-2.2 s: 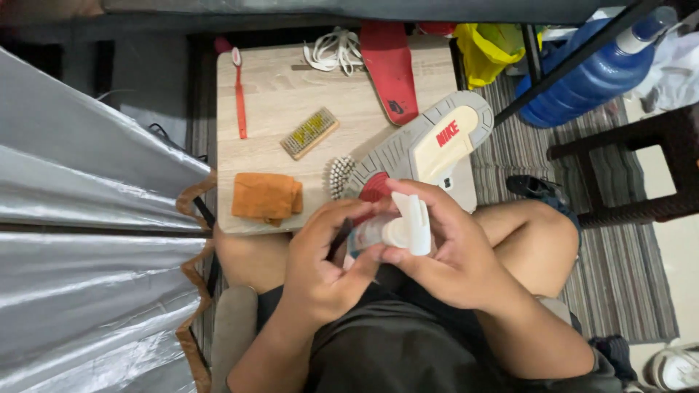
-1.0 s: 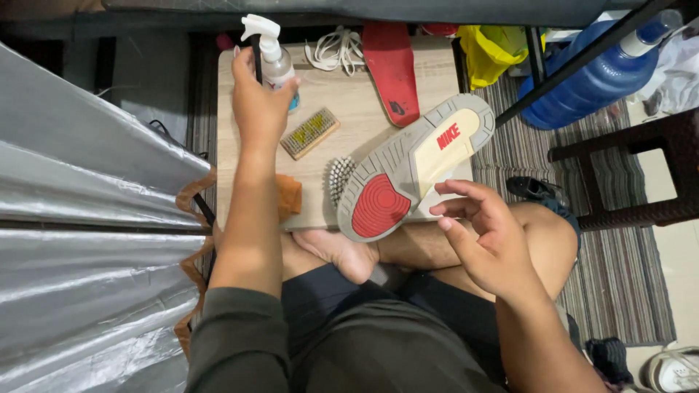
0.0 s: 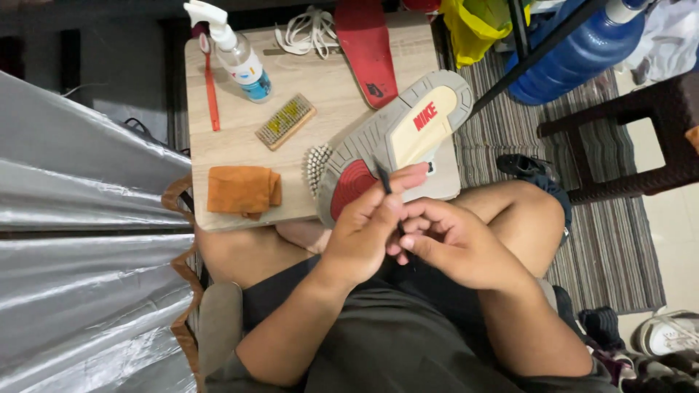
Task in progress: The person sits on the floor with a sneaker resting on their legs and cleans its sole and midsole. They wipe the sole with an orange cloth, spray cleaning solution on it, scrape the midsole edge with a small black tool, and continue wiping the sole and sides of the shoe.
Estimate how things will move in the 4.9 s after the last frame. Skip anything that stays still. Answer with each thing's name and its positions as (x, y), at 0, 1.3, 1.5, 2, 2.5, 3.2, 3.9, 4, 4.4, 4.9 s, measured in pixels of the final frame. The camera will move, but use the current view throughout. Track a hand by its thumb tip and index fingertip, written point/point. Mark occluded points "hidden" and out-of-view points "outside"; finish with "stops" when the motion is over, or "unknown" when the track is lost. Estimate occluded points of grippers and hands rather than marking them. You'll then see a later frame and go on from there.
thin black scraping tool: (394, 212) (474, 175) (472, 166) (463, 146) (463, 147) (463, 152) (462, 148) (462, 148) (463, 156) (474, 160)
Nike sneaker with grey sole: (395, 144) (406, 137) (406, 135) stops
left hand: (396, 191)/(418, 175) (398, 204)/(361, 130) (397, 204)/(360, 131) (398, 199)/(357, 129) stops
right hand: (403, 241)/(391, 220) (436, 177)/(434, 168) (433, 173)/(430, 170) (426, 161)/(422, 163) (425, 160)/(422, 162) (427, 161)/(423, 167) (427, 158)/(422, 163) (426, 157)/(422, 163) (425, 162)/(420, 165) (437, 155)/(432, 156)

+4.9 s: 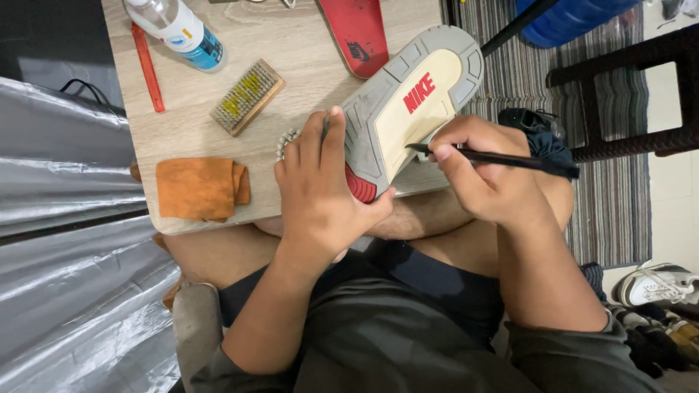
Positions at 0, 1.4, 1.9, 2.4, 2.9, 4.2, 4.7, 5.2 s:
thin black scraping tool: (491, 158) (479, 166) (491, 162) (472, 186) (497, 164) (505, 141) (505, 135) (508, 131)
right hand: (443, 149)/(436, 151) (431, 167)/(424, 166) (442, 150)/(438, 149) (429, 171)/(423, 168) (449, 152)/(442, 151) (457, 128)/(452, 130) stops

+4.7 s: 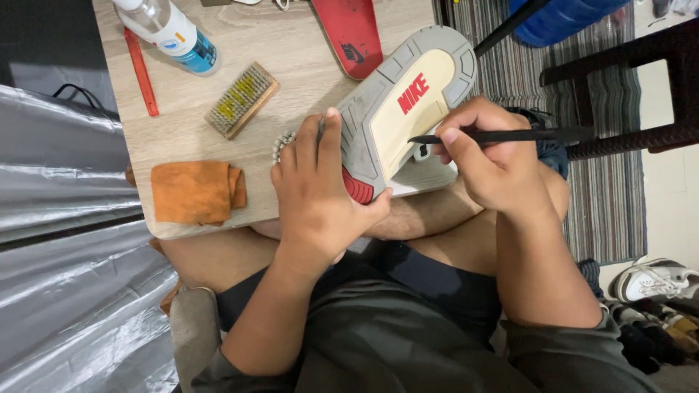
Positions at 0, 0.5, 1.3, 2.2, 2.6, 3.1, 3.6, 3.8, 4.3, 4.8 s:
thin black scraping tool: (500, 136) (503, 132) (501, 132) (482, 157) (508, 139) (496, 149) (500, 140) (499, 142) (494, 145) (501, 140)
right hand: (450, 133)/(444, 135) (452, 130)/(447, 131) (444, 133)/(440, 132) (431, 153)/(426, 152) (460, 129)/(453, 130) (447, 142)/(443, 142) (452, 138)/(448, 138) (449, 138)/(444, 138) (444, 142)/(439, 145) (452, 136)/(446, 137)

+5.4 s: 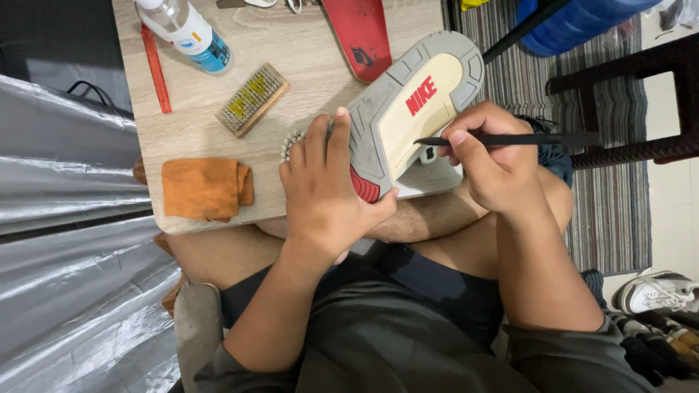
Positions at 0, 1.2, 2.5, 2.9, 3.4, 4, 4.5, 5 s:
thin black scraping tool: (507, 140) (480, 158) (476, 168) (478, 168) (486, 164) (476, 174) (480, 170) (484, 163)
right hand: (457, 135)/(452, 138) (435, 161)/(427, 162) (429, 165)/(424, 166) (430, 163)/(426, 164) (439, 152)/(436, 155) (427, 168)/(423, 171) (434, 166)/(428, 167) (439, 158)/(433, 159)

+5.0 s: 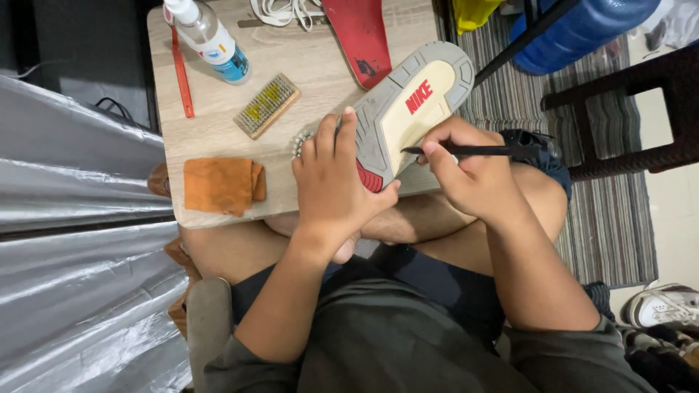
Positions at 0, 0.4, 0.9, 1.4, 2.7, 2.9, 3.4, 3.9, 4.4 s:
thin black scraping tool: (472, 151) (484, 174) (384, 215) (244, 150) (237, 154) stops
orange cloth: (224, 184) (224, 184) (237, 181) (239, 221) (360, 232) (439, 211) (435, 122) (399, 161) (419, 143)
Nike sneaker with grey sole: (399, 118) (399, 126) (392, 135) (392, 135) (392, 135) (392, 135) (399, 113) stops
left hand: (395, 185)/(347, 113) (401, 195)/(353, 118) (237, 192)/(225, 151) (235, 227)/(221, 220) (352, 214)/(346, 202) (397, 208)/(374, 183) (395, 183)/(353, 110) stops
right hand: (433, 149)/(427, 150) (452, 149)/(435, 145) (364, 206)/(351, 207) (277, 137)/(279, 142) (349, 249)/(351, 209) (458, 196)/(444, 184) (434, 135)/(417, 131) (400, 171)/(388, 179) (413, 154)/(405, 164)

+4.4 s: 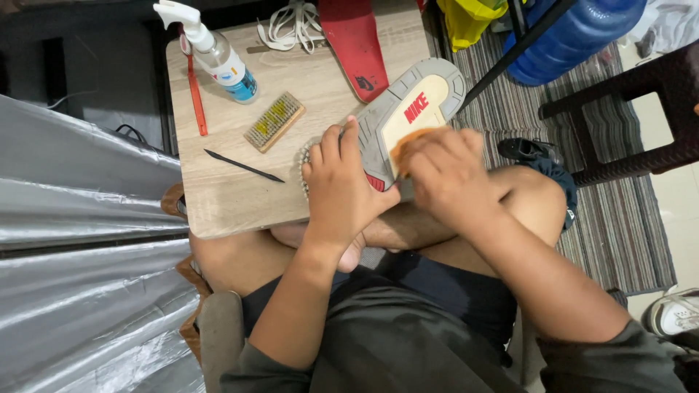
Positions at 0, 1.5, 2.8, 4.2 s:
orange cloth: (413, 146) (422, 135) (442, 137) (435, 136)
right hand: (408, 158)/(402, 168) (414, 163)/(412, 147) (428, 146)/(430, 123) (432, 139)/(429, 130)

